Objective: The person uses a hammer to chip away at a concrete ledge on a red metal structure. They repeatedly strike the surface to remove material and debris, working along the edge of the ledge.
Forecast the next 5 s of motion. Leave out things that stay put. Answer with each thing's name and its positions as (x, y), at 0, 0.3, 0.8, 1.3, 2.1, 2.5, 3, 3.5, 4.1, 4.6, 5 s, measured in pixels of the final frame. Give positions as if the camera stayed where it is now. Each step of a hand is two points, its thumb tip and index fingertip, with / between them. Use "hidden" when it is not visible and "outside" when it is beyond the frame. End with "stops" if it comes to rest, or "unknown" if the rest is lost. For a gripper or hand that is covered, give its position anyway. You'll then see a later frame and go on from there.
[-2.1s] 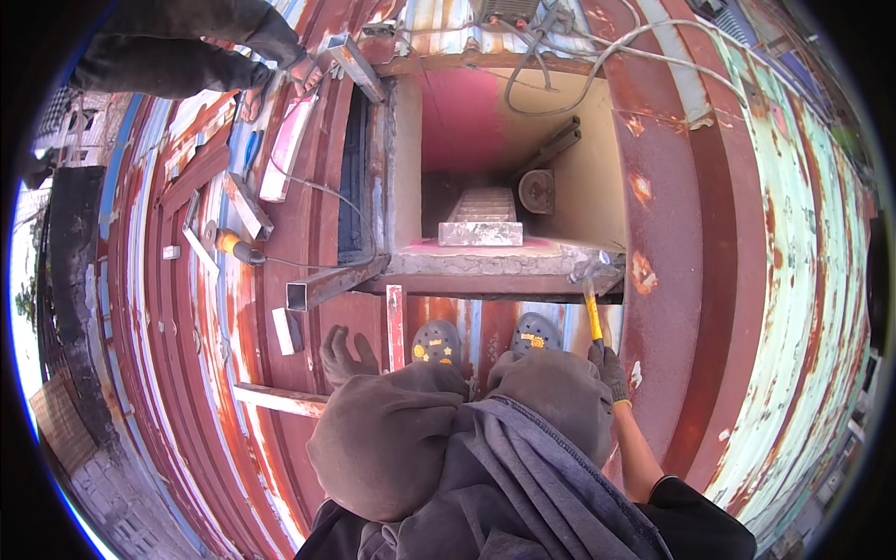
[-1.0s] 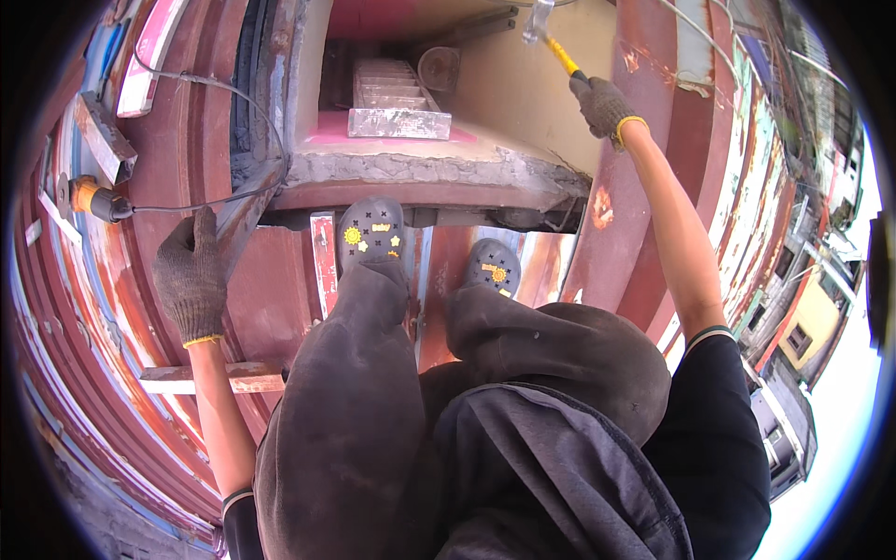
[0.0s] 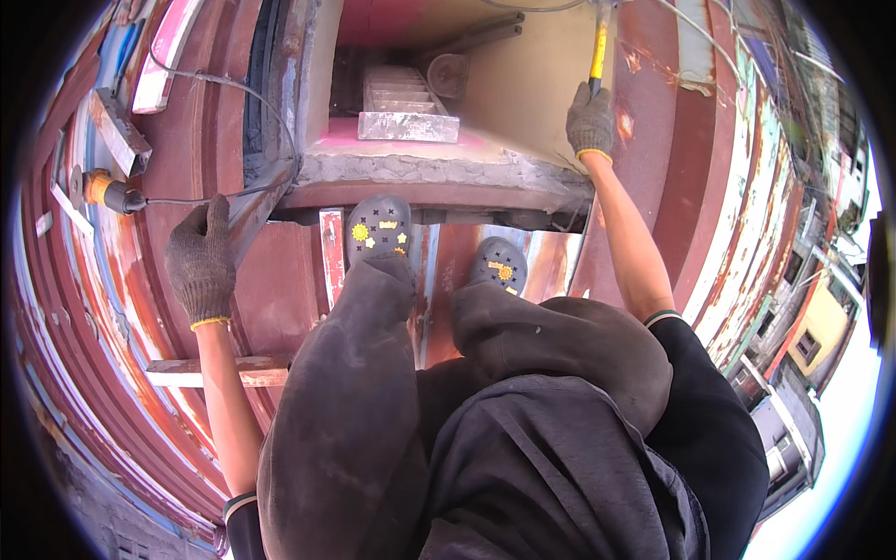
yellow-handled claw hammer: (598, 62) (548, 157) (564, 139) (606, 17) (605, 77) (559, 142) (702, 82) (541, 162) (556, 162) (562, 16) (579, 150)
left hand: (222, 197)/(216, 210) (233, 189)/(223, 200) (228, 190)/(216, 200) (230, 188)/(221, 198) (227, 190)/(216, 200) (231, 185)/(219, 197) (230, 186)/(219, 196) (221, 176)/(211, 191) (228, 180)/(218, 193) (224, 194)/(216, 205) (231, 190)/(223, 206)
right hand: (582, 87)/(594, 98) (550, 172)/(554, 182) (559, 155)/(569, 162) (599, 48)/(608, 64) (588, 103)/(601, 117) (559, 158)/(568, 169) (680, 74)/(665, 77) (536, 168)/(548, 181) (552, 147)/(556, 152) (559, 33)/(557, 51) (568, 149)/(577, 162)

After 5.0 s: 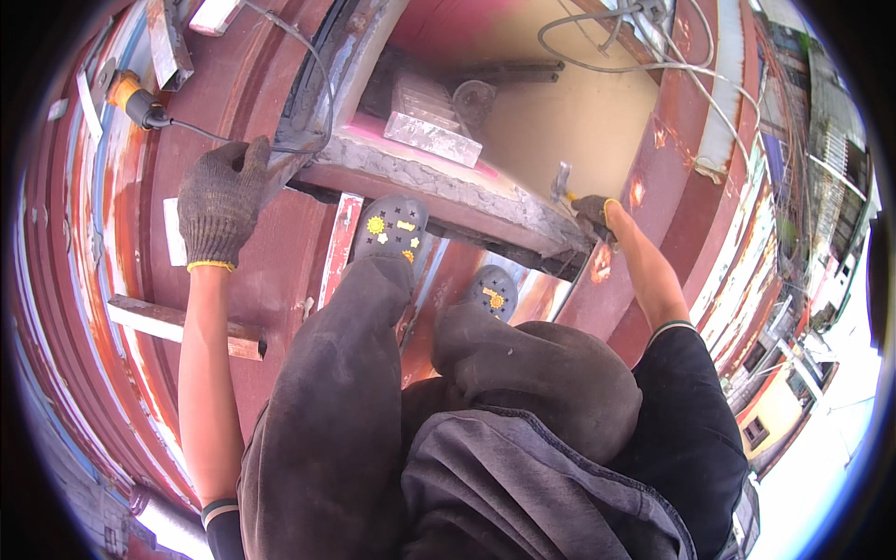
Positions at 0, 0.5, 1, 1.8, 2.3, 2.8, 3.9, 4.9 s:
yellow-handled claw hammer: (577, 200) (561, 187) (627, 109) (654, 92) (579, 148) (566, 208) (610, 109) (556, 223)
left hand: (256, 145)/(238, 161) (263, 133)/(239, 145) (256, 129)/(236, 141) (259, 138)/(239, 157) (260, 143)/(236, 158) (274, 154)/(249, 151) (248, 164)/(232, 166) (263, 153)/(244, 162)
right hand: (567, 197)/(572, 210) (563, 186)/(565, 196) (616, 146)/(616, 144) (650, 100)/(650, 109) (569, 159)/(575, 172) (557, 198)/(555, 209) (602, 122)/(594, 142) (554, 227)/(554, 240)

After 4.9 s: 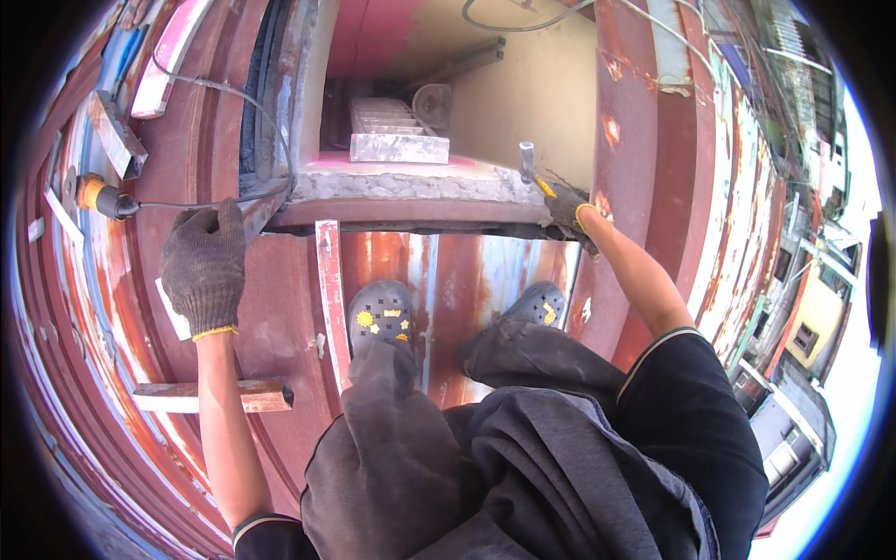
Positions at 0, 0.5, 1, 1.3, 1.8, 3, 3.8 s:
yellow-handled claw hammer: (547, 189) (557, 187) (569, 142) (534, 178) (546, 174) (548, 145) (565, 133)
right hand: (546, 194)/(551, 208) (556, 181)/(561, 185) (569, 154)/(578, 169) (546, 187)/(560, 193) (548, 186)/(557, 202) (551, 161)/(558, 181) (559, 142)/(560, 163)

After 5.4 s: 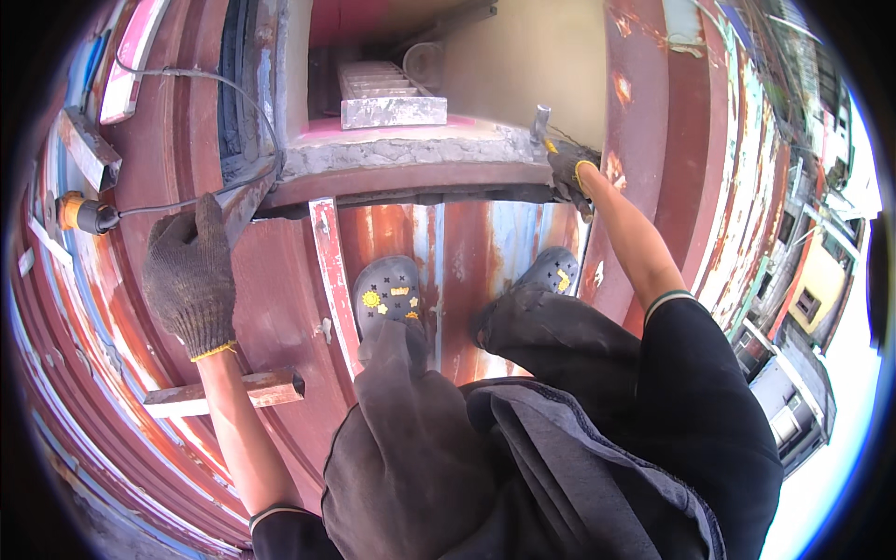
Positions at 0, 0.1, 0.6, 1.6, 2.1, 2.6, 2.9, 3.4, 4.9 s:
yellow-handled claw hammer: (553, 148) (557, 116) (537, 126) (551, 135) (541, 141) (558, 143) (567, 89) (567, 94) (552, 38)
right hand: (552, 139)/(559, 155) (557, 119)/(558, 144) (540, 134)/(547, 156) (551, 136)/(561, 158) (543, 140)/(552, 160) (549, 135)/(550, 152) (554, 108)/(556, 127) (557, 110)/(555, 131) (547, 61)/(543, 82)

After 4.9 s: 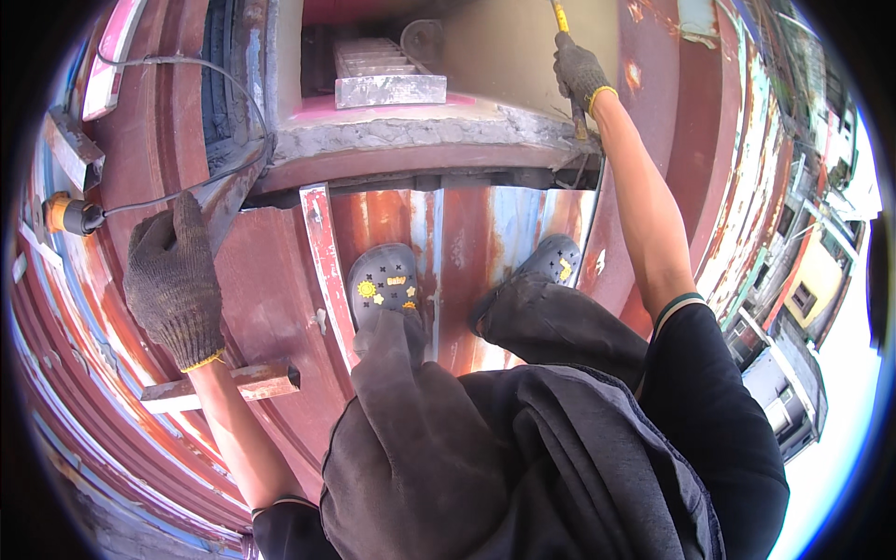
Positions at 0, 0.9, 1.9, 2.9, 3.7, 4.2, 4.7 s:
yellow-handled claw hammer: (563, 24) (551, 128) (607, 64) (600, 41) (606, 9) (596, 31) outside
right hand: (556, 47)/(551, 69) (547, 129)/(548, 142) outside/(587, 13) (567, 35)/(566, 51) (584, 11)/(587, 30) (585, 48)/(593, 64) (553, 10)/(563, 34)

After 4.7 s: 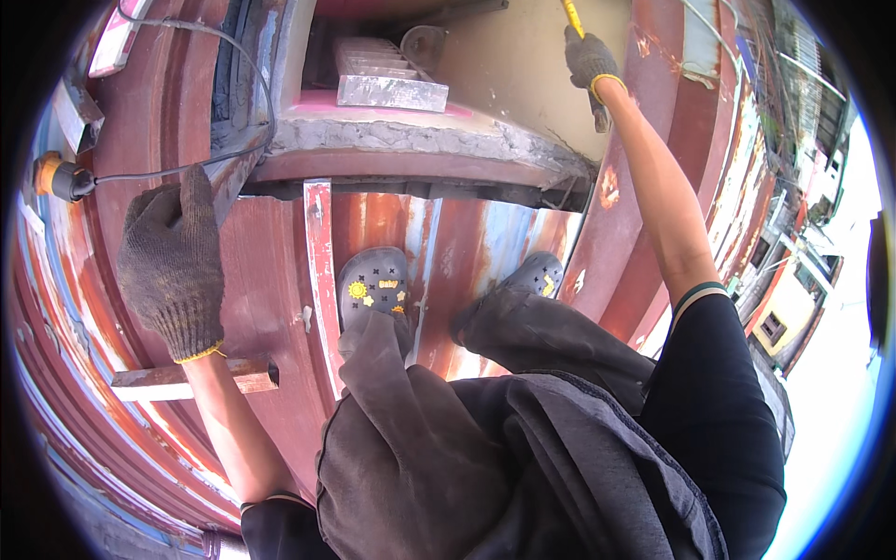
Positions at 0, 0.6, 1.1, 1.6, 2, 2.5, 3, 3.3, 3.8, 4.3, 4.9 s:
yellow-handled claw hammer: (575, 22) (594, 65) (578, 118) (563, 134) (568, 160) (578, 101) (597, 48) (558, 151) (593, 59) (562, 60) (556, 107)
right hand: (568, 38)/(573, 62) (582, 86)/(589, 100) (571, 134)/(573, 142) (560, 139)/(566, 153) (554, 153)/(558, 155) (564, 122)/(569, 133) (576, 77)/(590, 83) (552, 149)/(554, 153) (580, 78)/(585, 96) (554, 83)/(562, 96) (553, 118)/(557, 133)

